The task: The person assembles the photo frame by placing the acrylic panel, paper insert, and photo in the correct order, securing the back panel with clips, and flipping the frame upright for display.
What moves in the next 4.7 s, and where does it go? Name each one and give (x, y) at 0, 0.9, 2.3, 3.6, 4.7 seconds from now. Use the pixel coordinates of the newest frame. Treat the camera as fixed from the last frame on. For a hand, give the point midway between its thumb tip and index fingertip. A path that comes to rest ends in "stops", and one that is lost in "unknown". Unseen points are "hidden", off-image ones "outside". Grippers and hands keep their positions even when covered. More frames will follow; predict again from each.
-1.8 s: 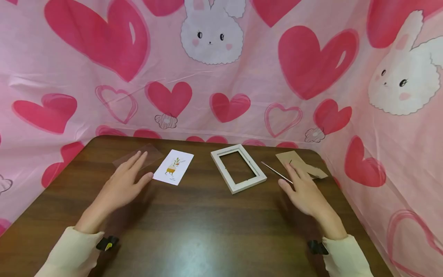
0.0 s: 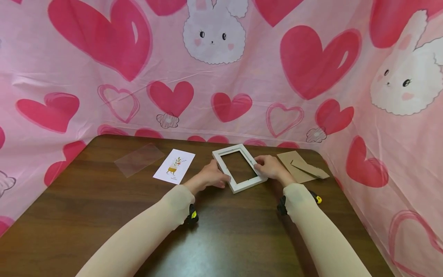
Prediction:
white photo frame: (239, 167) (233, 171) (222, 177) stops
left hand: (226, 174) (217, 173) (206, 176) (178, 152) (131, 160)
right hand: (255, 163) (248, 171) (237, 177) stops

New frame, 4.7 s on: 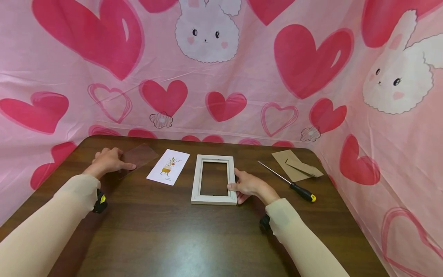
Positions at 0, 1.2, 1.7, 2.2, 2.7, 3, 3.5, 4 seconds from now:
clear acrylic panel: (133, 159) hidden hidden hidden (144, 156) (157, 156) (173, 158) (194, 163)

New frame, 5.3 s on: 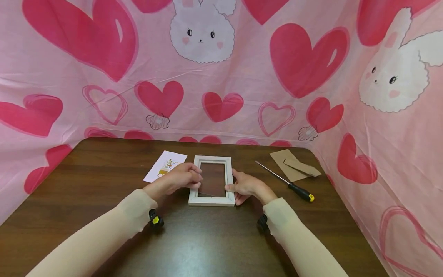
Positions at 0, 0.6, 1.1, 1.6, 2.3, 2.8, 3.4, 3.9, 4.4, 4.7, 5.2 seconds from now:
left hand: (200, 177) (202, 176) (202, 173) (202, 174) (202, 178) (202, 178) (188, 162) (174, 166) stops

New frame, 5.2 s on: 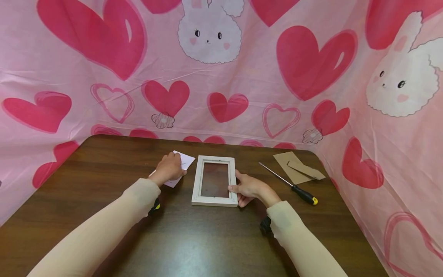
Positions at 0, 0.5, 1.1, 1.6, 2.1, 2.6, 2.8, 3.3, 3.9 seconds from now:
photo card with deer picture: (174, 168) (174, 167) (170, 165) (179, 157) (175, 157) (180, 153) (185, 155) (193, 158) (203, 167)
left hand: (180, 167) (180, 167) (178, 165) (175, 158) (174, 146) (175, 143) (177, 145) (185, 149) (195, 160)

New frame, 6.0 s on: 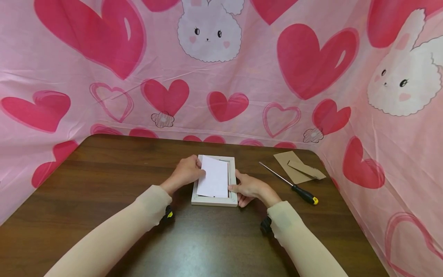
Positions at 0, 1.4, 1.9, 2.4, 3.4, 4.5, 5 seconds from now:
left hand: (201, 171) (202, 172) (202, 171) (197, 172) (196, 179) stops

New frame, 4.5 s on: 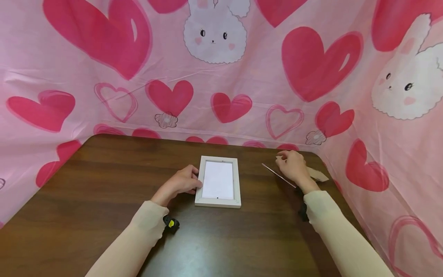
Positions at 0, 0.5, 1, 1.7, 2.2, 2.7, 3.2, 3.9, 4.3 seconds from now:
brown back panel with stand: (304, 170) (299, 169) (299, 169) (298, 170) (297, 169) (296, 169) (297, 162) (269, 155) (247, 162)
right hand: (278, 158) (303, 162) (306, 169) (306, 172) (306, 173) (309, 170) (308, 161) (280, 152) (258, 160)

